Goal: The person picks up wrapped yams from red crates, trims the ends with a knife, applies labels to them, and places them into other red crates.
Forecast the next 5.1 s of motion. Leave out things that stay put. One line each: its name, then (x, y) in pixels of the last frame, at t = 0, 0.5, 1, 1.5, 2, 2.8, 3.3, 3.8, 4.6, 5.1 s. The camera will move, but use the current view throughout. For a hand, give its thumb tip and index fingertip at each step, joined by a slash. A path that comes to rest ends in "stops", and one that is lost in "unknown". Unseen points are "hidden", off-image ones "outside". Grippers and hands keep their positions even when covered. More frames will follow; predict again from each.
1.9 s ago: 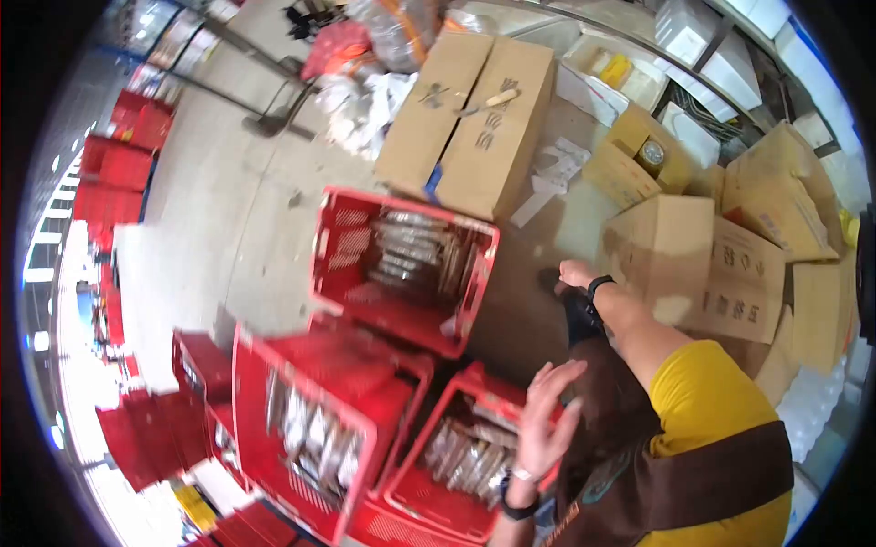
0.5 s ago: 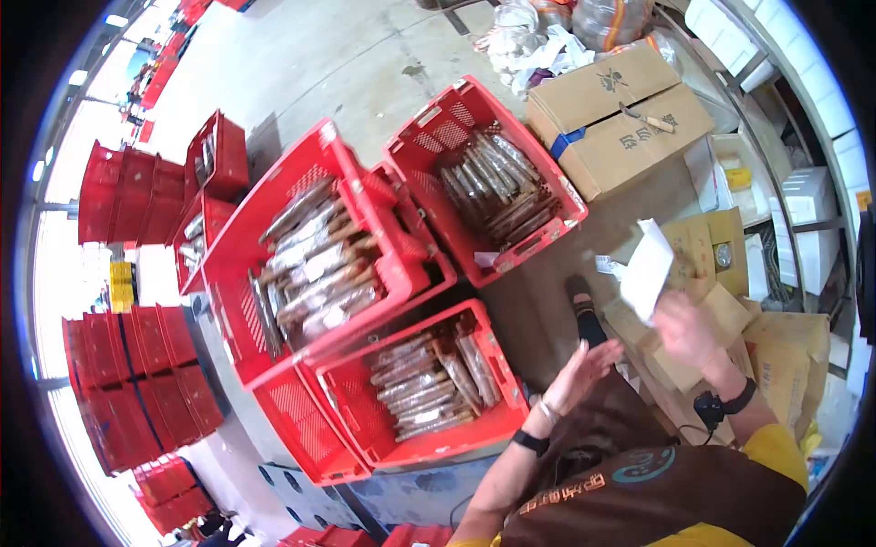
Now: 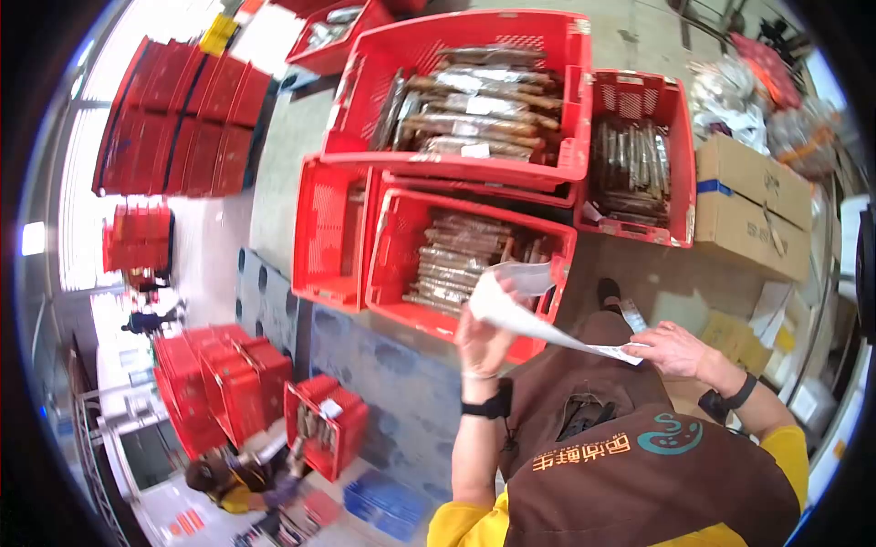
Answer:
strip of white labels: (527, 321) (359, 443) (420, 443) (381, 461) (398, 476) (301, 457) (343, 385) (387, 364) (323, 356) (312, 285)
left hand: (463, 307)/(489, 275) (271, 483)/(274, 463) (423, 454)/(448, 440) (343, 461)/(353, 439) outside (222, 509)/(210, 493) (343, 397)/(347, 387) (383, 368)/(395, 361) (324, 355)/(334, 352) (309, 284)/(318, 283)
right hand: (653, 357)/(632, 353) (493, 422)/(480, 418) (400, 422)/(403, 413) (367, 447)/(355, 433) (592, 355)/(591, 346) (588, 363)/(586, 352) (388, 389)/(386, 375) (394, 341)/(398, 335) (323, 352)/(320, 345) (309, 259)/(316, 262)

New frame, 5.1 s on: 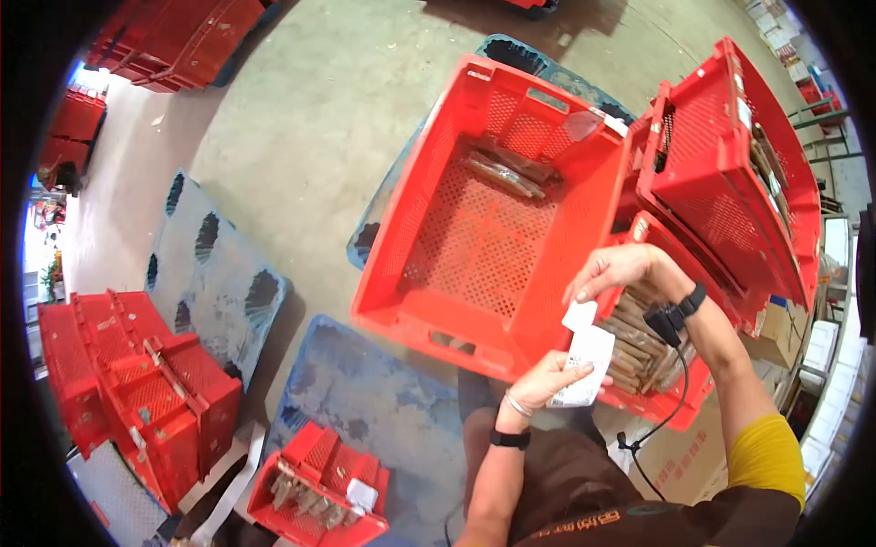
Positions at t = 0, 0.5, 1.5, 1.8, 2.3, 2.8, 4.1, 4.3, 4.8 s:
strip of white labels: (586, 366) (568, 351) (567, 362) (572, 383) (572, 379) (569, 380) (555, 353) (528, 370) (606, 408)
plastic-wrapped yam bundle: (505, 175) (505, 175) (488, 186) (497, 208) (494, 227) (484, 230) (497, 235) (512, 251) (578, 315)
small white label: (579, 315) (494, 167) (490, 186) hidden hidden hidden hidden hidden hidden
left hand: (592, 366)/(606, 363) (569, 349)/(585, 355) (576, 350)/(590, 354) (581, 375)/(599, 370) (575, 371)/(600, 360) (576, 372)/(600, 361) (565, 352)/(582, 354) (536, 360)/(543, 361) (609, 380)/(607, 362)
right hand: (580, 300)/(574, 306) (502, 190)/(494, 168) (487, 201)/(496, 181) (491, 229)/(488, 199) (487, 238)/(484, 210) (488, 240)/(485, 212) (492, 256)/(482, 230) (499, 272)/(490, 245) (543, 325)/(561, 275)

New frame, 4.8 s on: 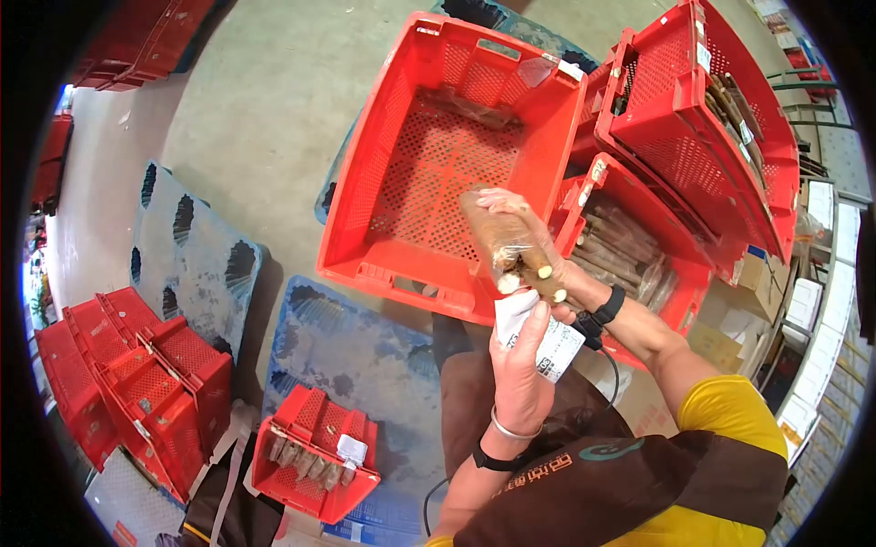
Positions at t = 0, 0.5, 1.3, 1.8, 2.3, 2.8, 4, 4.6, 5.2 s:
strip of white labels: (539, 336) (574, 351) (565, 340) (564, 338) (561, 344) (654, 376) (754, 412) (771, 384) (782, 363)
curved knife with pale handle: hidden hidden hidden hidden hidden hidden (823, 370) (790, 301) (838, 357)
plastic-wrapped yam bundle: (512, 246) (548, 244) (556, 241) (553, 248) (572, 254) (661, 291) (759, 400) (774, 373) (784, 354)
left hand: (538, 307)/(538, 290) (578, 319)/(577, 303) (576, 313)/(571, 299) (585, 322)/(580, 307) (588, 322)/(579, 305) (661, 355)/(675, 344) (757, 410)/(759, 392) (752, 362)/(750, 347) (781, 368)/(783, 354)
right hand: (483, 259)/(492, 209) (527, 262)/(545, 215) (543, 250)/(558, 213) (534, 264)/(545, 222) (560, 265)/(552, 230) (626, 336)/(627, 298) (753, 418)/(765, 386) (774, 295)/(779, 295) (803, 355)/(806, 347)

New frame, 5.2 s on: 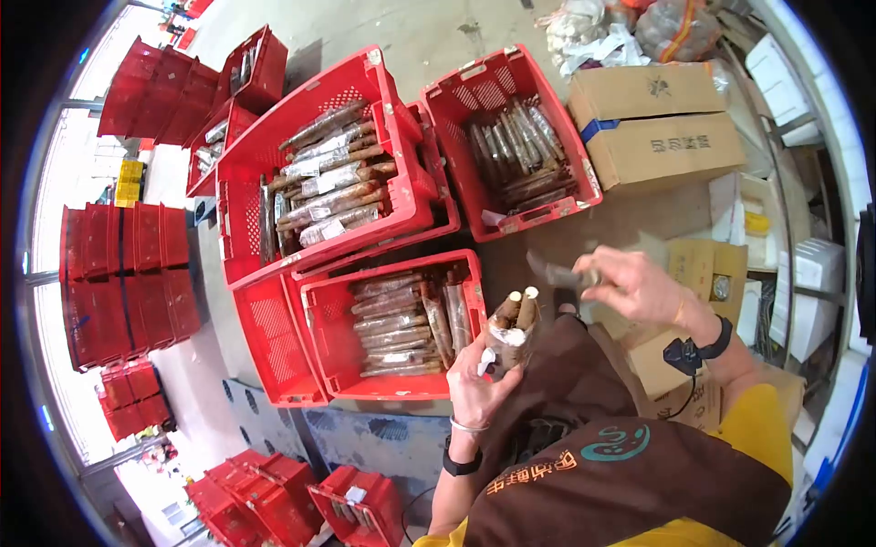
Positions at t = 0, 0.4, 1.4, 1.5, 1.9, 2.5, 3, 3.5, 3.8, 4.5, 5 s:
strip of white labels: (486, 361) (420, 450) (432, 455) (434, 453) (415, 455) (392, 456) (376, 456) (311, 542) (295, 510) (326, 406) (314, 407)
curved knife with pale handle: (568, 276) outside (505, 514) (553, 464) (665, 181) (651, 141) (651, 141) hidden hidden hidden hidden
plastic-wrapped yam bundle: (511, 332) (485, 404) (504, 413) (503, 414) (483, 381) (465, 381) (406, 408) (364, 370) (314, 376) (293, 321) (307, 296)
small white label: hidden hidden hidden hidden hidden hidden (407, 446) (357, 399) (297, 395) (286, 329) hidden
left hand: (517, 363)/(495, 340) (469, 445)/(442, 418) (485, 456)/(466, 426) (488, 453)/(466, 425) (514, 404)/(493, 377) (490, 384)/(475, 379) (389, 461)/(377, 433) (290, 537)/(307, 525) (276, 497)/(283, 484) (316, 395)/(324, 389) (305, 401)/(313, 401)
right hand: (589, 295)/(584, 272) (499, 480)/(476, 421) (542, 482)/(528, 438) (582, 446)/(558, 410) (657, 194)/(671, 191) (608, 161)/(612, 147) (420, 466)/(399, 429) (363, 421)/(358, 394) (307, 416)/(306, 396) (289, 337)/(288, 323) (283, 346)/(276, 342)

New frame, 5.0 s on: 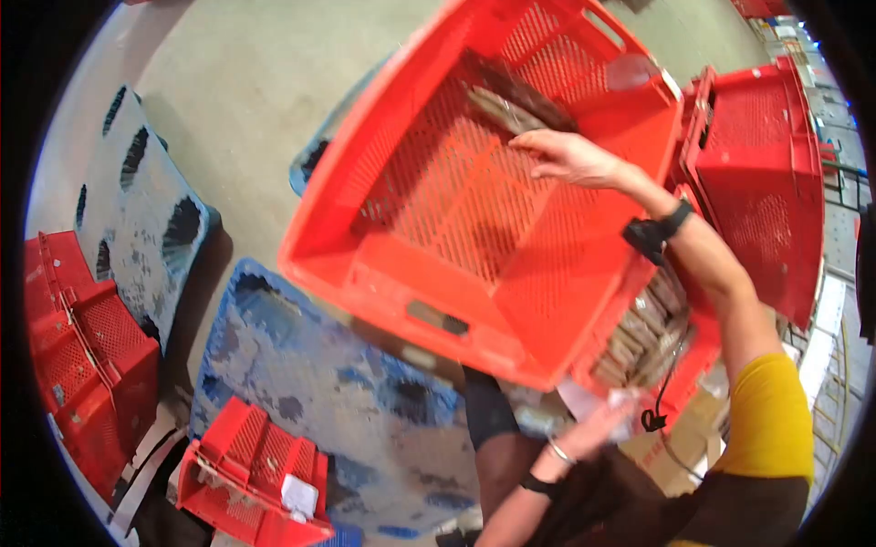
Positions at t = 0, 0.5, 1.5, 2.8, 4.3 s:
strip of white labels: (602, 410) (587, 467) outside (617, 420) (627, 426)
small white label: hidden hidden hidden (535, 81) (537, 100)
left hand: (631, 398)/(644, 404) (534, 463)/(563, 386) outside (612, 430)/(623, 433) (625, 445)/(633, 444)
right hand: (535, 173)/(515, 141) (616, 469)/(596, 454) outside (551, 88)/(544, 82) (583, 143)/(583, 124)

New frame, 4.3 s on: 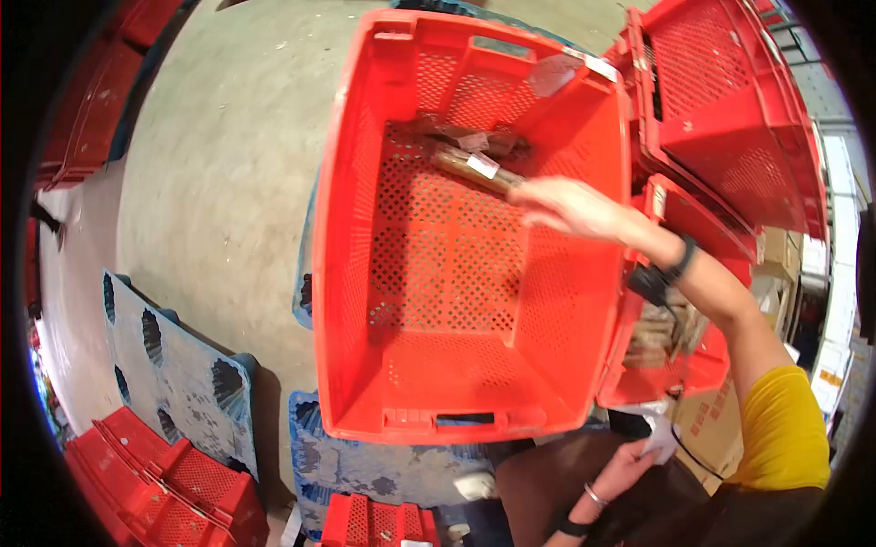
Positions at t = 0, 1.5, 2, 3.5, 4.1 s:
strip of white labels: (657, 435) (755, 420) (726, 447) (727, 424) (708, 434)
plastic-wrapped yam bundle: (725, 317) (725, 317) (725, 317) (695, 308) (747, 319)
small white label: hidden hidden (725, 378) (689, 297) (731, 330)
left hand: (657, 453)/(666, 448) (754, 434)/(750, 423) (733, 465)/(729, 458) (736, 426)/(725, 418) (716, 435)/(710, 426)
right hand: (526, 223)/(520, 198) (767, 425)/(768, 412) (734, 379)/(726, 379) (684, 309)/(689, 301) (728, 333)/(736, 307)

